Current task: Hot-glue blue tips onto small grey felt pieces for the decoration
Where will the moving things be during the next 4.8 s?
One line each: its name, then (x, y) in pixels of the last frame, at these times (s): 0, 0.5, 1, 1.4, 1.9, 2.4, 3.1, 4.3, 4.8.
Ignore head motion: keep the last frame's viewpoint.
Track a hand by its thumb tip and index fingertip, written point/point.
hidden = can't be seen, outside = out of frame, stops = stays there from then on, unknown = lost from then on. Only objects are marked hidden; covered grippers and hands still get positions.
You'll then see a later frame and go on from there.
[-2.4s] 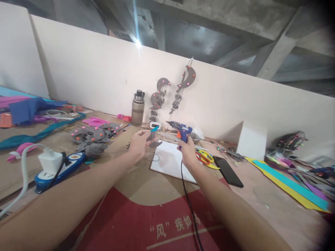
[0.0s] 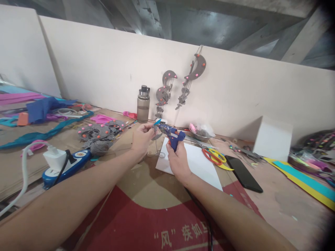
blue hot glue gun: (173, 135) (174, 136) (178, 136) (181, 136) (181, 143) (192, 149) stops
grey crescent piece with blue tip: (157, 129) (157, 129) (157, 129) (157, 128) (160, 128) (163, 130) (164, 134) stops
left hand: (156, 128)/(154, 126) (156, 128)/(154, 127) (156, 128)/(155, 127) (156, 127)/(154, 126) (160, 130)/(160, 128) (161, 131)/(162, 130) (164, 133)/(162, 132) stops

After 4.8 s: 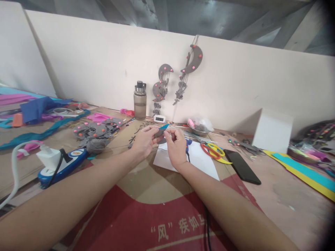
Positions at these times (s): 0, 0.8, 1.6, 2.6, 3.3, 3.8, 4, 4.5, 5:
grey crescent piece with blue tip: (161, 132) (163, 133) (163, 134) (164, 134) (163, 134) (164, 136) (163, 137) (164, 138) (166, 139)
left hand: (160, 129)/(157, 130) (162, 130)/(159, 131) (161, 131)/(161, 132) (162, 132)/(162, 131) (162, 133)/(161, 133) (164, 134)/(161, 134) (163, 135)/(160, 134) (164, 137)/(162, 134) (167, 139)/(167, 138)

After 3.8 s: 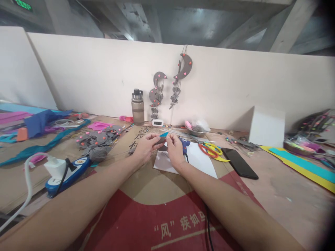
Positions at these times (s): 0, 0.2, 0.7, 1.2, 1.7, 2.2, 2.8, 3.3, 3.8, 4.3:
left hand: (161, 137)/(159, 138) (161, 139)/(158, 138) (162, 140)/(160, 138) (165, 142)/(165, 142) (164, 142)/(164, 142) (164, 142)/(164, 143) (165, 147)/(161, 143) (163, 141)/(161, 135) (166, 133)/(162, 134) (162, 133)/(158, 134)

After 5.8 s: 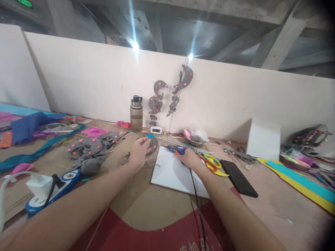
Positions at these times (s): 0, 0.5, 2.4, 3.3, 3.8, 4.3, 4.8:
blue hot glue gun: (179, 150) (170, 138) hidden (182, 153) stops
grey crescent piece with blue tip: (152, 144) (150, 142) (150, 140) (159, 143) (162, 145) stops
left hand: (152, 139)/(151, 140) (149, 138)/(148, 139) (149, 137)/(147, 138) (158, 143)/(157, 142) (163, 143)/(161, 144) stops
right hand: (180, 157)/(181, 157) (168, 149)/(167, 141) unknown

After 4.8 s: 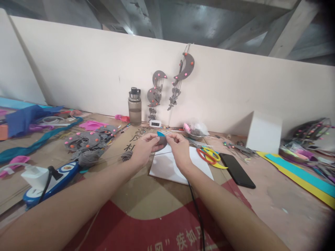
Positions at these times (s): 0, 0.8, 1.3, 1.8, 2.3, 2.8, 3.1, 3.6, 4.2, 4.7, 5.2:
grey crescent piece with blue tip: (162, 139) (161, 146) stops
right hand: (168, 137)/(166, 138) (165, 141)/(166, 143) (163, 141)/(165, 145) (166, 141)/(168, 144) (166, 142)/(167, 145) (165, 144)/(166, 147) stops

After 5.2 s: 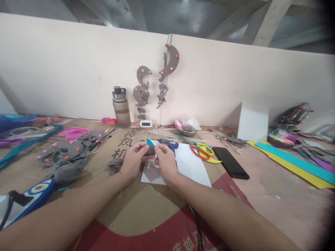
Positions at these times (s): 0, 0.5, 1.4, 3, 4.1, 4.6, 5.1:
blue hot glue gun: (172, 146) (172, 146) (172, 146) (172, 146) (172, 146) (167, 145) (166, 141)
grey crescent piece with blue tip: (150, 150) (150, 149) (149, 149) (151, 146) (146, 142) (141, 140) (138, 140)
left hand: (151, 146)/(150, 147) (151, 146)/(150, 147) (150, 145)/(149, 146) (156, 150)/(149, 145) (146, 141)/(141, 140) (144, 141)/(139, 138) (139, 139)/(137, 138)
right hand: (154, 147)/(155, 149) (154, 147)/(155, 149) (154, 146)/(155, 149) (155, 146)/(152, 143) (156, 144)/(152, 143) (165, 150)/(172, 147) (166, 145)/(168, 145)

